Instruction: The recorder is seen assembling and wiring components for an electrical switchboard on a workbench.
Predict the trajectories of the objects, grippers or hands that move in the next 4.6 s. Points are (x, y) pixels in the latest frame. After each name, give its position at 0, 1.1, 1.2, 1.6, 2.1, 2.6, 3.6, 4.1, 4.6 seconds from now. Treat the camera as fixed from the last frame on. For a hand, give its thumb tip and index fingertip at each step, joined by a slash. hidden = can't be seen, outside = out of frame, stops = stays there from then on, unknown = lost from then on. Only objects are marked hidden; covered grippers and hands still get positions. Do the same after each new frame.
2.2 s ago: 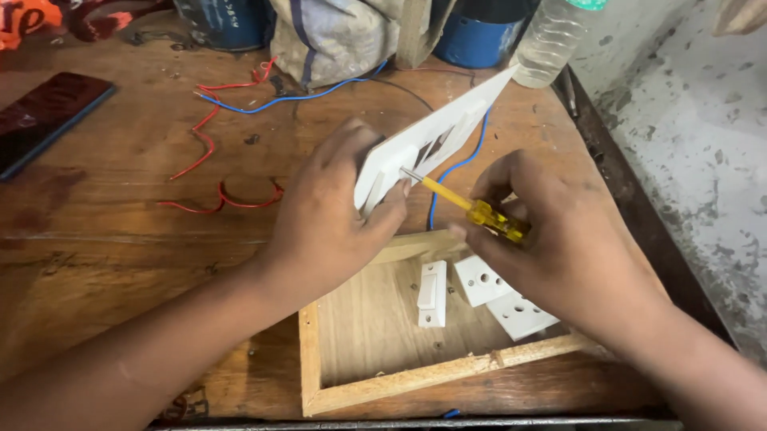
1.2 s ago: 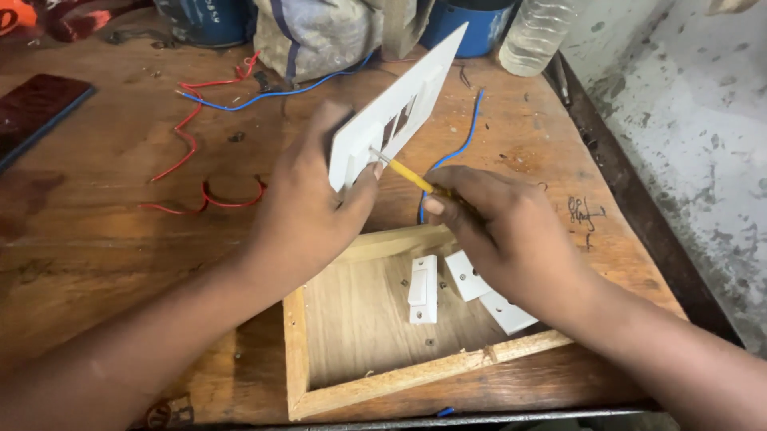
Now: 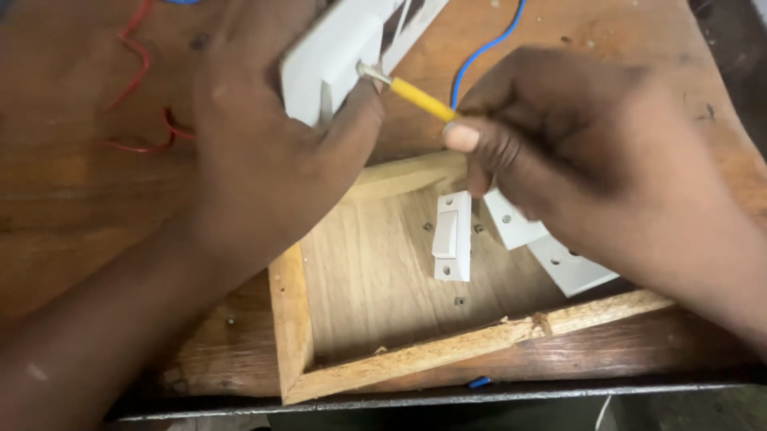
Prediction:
white switchboard cover panel: (378, 26) (382, 21) (385, 15) (383, 22) (402, 18) (408, 29) (384, 27) (450, 42) outside
yellow screwdriver: (453, 116) (450, 115) (459, 113) (472, 111) (475, 127) (455, 119) (461, 123) (534, 99) (548, 311)
left hand: (351, 78)/(346, 33) (345, 74)/(343, 19) (345, 76)/(335, 26) (350, 68)/(325, 46) (364, 73)/(351, 31) (367, 84)/(362, 58) (356, 78)/(323, 80) (350, 145)/(374, 69) (340, 66)/outside
right hand: (470, 149)/(475, 127) (444, 151)/(491, 140) (446, 154)/(488, 128) (463, 157)/(486, 107) (453, 159)/(484, 124) (467, 146)/(495, 195) (453, 149)/(449, 108) (527, 143)/(503, 69) (534, 306)/(512, 282)

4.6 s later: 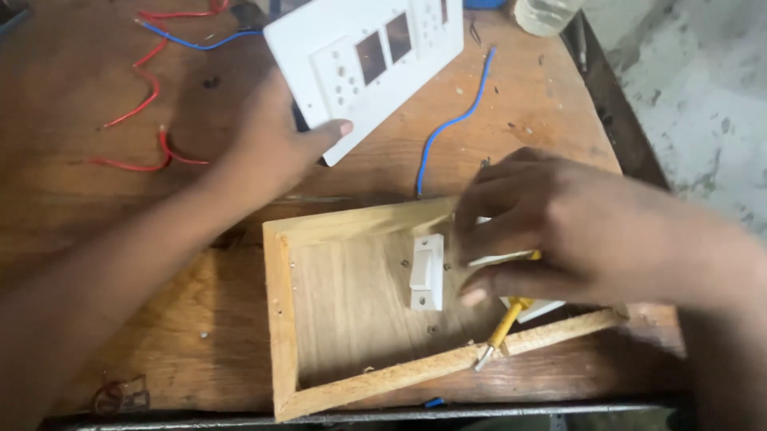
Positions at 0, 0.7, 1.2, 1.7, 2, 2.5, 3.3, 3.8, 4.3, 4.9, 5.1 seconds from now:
white switchboard cover panel: (374, 60) (386, 79) (339, 113) (376, 82) (363, 67) (363, 52) (386, 60) (398, 61) (379, 52) (492, 87) (546, 107)
yellow screwdriver: (513, 314) (500, 313) (520, 316) (520, 299) (519, 290) stops
white rocker switch: (427, 272) (452, 263) (518, 256) hidden hidden hidden (483, 252) stops
left hand: (347, 120)/(320, 64) (344, 158)/(329, 140) (320, 175)/(297, 198) (345, 144)/(336, 123) (333, 138)/(315, 115) (323, 120)/(324, 100) (332, 140)/(329, 112) (350, 147)/(333, 124) (333, 117)/(332, 100) (443, 124)/(457, 176) (414, 289)/(412, 273)
right hand: (500, 317)/(482, 300) (486, 296)/(446, 269) (508, 309)/(495, 291) (456, 305)/(427, 257) (473, 298)/(438, 262) (476, 284)/(464, 270) (389, 118)/(377, 102) (386, 133)/(377, 119) (378, 135)/(374, 106) (522, 133)/(553, 79) (604, 102)/(632, 80)

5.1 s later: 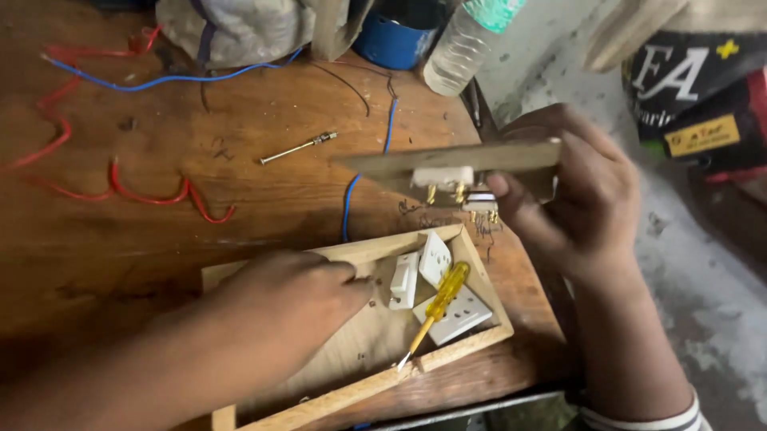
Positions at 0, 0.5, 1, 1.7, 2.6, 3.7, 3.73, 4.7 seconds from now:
white switchboard cover panel: (455, 168) (391, 257) (481, 242) (455, 213) (422, 190) (421, 188) (418, 191) (424, 195)
left hand: (352, 325)/(350, 309) (345, 317)/(362, 310) (379, 345)/(421, 329) (404, 203)/(377, 196) (353, 169)/(359, 181) (356, 176)/(340, 176) (356, 176)/(341, 176) (350, 186)/(350, 176)
right hand: (496, 167)/(513, 152) (438, 260)/(425, 232) (428, 254)/(424, 235) (408, 209)/(415, 193) (376, 207)/(380, 192) (386, 207)/(372, 190) (386, 207)/(372, 190) (397, 206)/(392, 190)

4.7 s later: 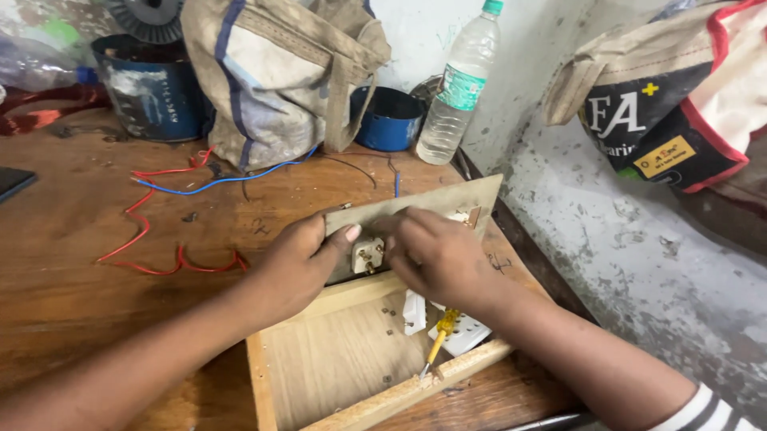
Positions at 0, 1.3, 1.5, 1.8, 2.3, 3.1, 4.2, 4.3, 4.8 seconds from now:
white switchboard cover panel: (413, 230) (425, 226) (414, 223) (416, 220) (420, 220) (436, 229) (416, 219) stops
left hand: (355, 231)/(356, 227) (359, 241)/(358, 225) (356, 240)/(349, 233) (357, 246)/(343, 240) (357, 252)/(351, 232) (355, 261)/(364, 233) (360, 255)/(346, 246) (355, 257)/(350, 244) (358, 251)/(354, 241)
right hand: (393, 241)/(386, 227) (394, 254)/(381, 238) (395, 246)/(394, 235) (391, 252)/(386, 236) (391, 261)/(386, 243) (390, 271)/(394, 259) (401, 245)/(402, 232) (393, 264)/(382, 243) (389, 263)/(389, 248)

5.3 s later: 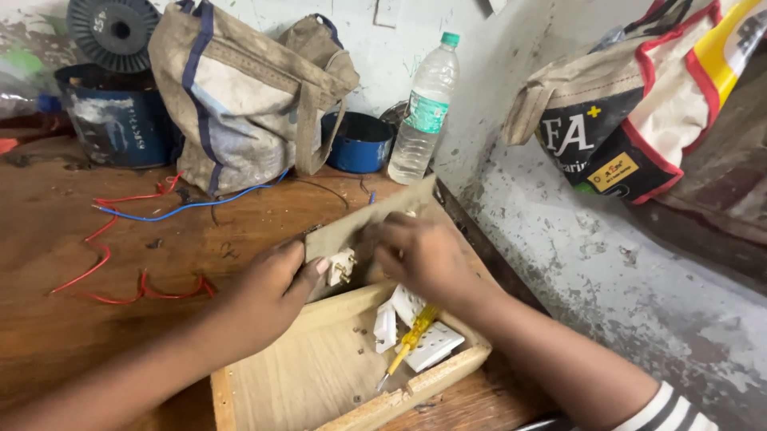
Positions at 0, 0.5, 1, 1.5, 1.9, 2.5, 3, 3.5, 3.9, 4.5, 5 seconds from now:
white switchboard cover panel: (374, 237) (357, 239) (401, 283) (388, 277) (391, 264) (371, 265) (367, 268) (352, 282) (361, 284) (351, 279) (352, 285)
white five-pin socket: (407, 304) (414, 305) (402, 231) (392, 237) (395, 215) (392, 245) (391, 261) (375, 267) (356, 267) (351, 265) (349, 269)
left hand: (324, 267)/(306, 271) (318, 266)/(310, 238) (330, 325)/(340, 290) (329, 320)/(339, 294) (316, 302)/(330, 279) (313, 315)/(323, 300) (342, 351)/(334, 335) (340, 346)/(333, 341) (318, 319)/(320, 297) (302, 303)/(295, 288) (308, 325)/(315, 305)
right hand: (375, 256)/(369, 248) (429, 313)/(393, 297) (417, 199)/(411, 175) (410, 219)/(398, 217) (417, 199)/(404, 201) (408, 220)/(400, 201) (389, 234)/(380, 232) (377, 248)/(374, 236) (381, 283)/(368, 266) (380, 283)/(363, 262) (387, 315)/(362, 279)

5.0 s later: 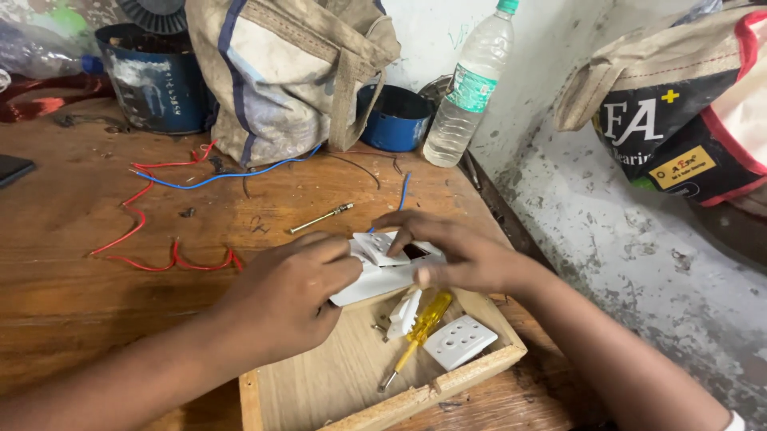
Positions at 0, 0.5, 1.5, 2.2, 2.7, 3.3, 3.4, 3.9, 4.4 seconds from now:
white switchboard cover panel: (381, 266) (384, 267) (388, 266) (375, 271) (385, 234) (397, 197) (387, 216) (301, 147) (245, 196)
white five-pin socket: (379, 249) (383, 249) (390, 254) (378, 257) (403, 246) (405, 223) (397, 236) (313, 167) (250, 150)
left hand: (332, 303)/(341, 283) (332, 294)/(350, 293) (336, 301)/(351, 296) (368, 299)/(365, 239) (353, 260)/(369, 249) (345, 254)/(370, 223) (352, 254)/(365, 230) (264, 157)/(262, 139) (238, 122)/(247, 127)
right hand: (415, 301)/(392, 261) (401, 266)/(387, 247) (398, 273)/(376, 258) (411, 294)/(372, 253) (439, 251)/(419, 221) (450, 215)/(461, 197) (441, 229)/(453, 196) (397, 302)/(389, 288) (401, 315)/(402, 312)

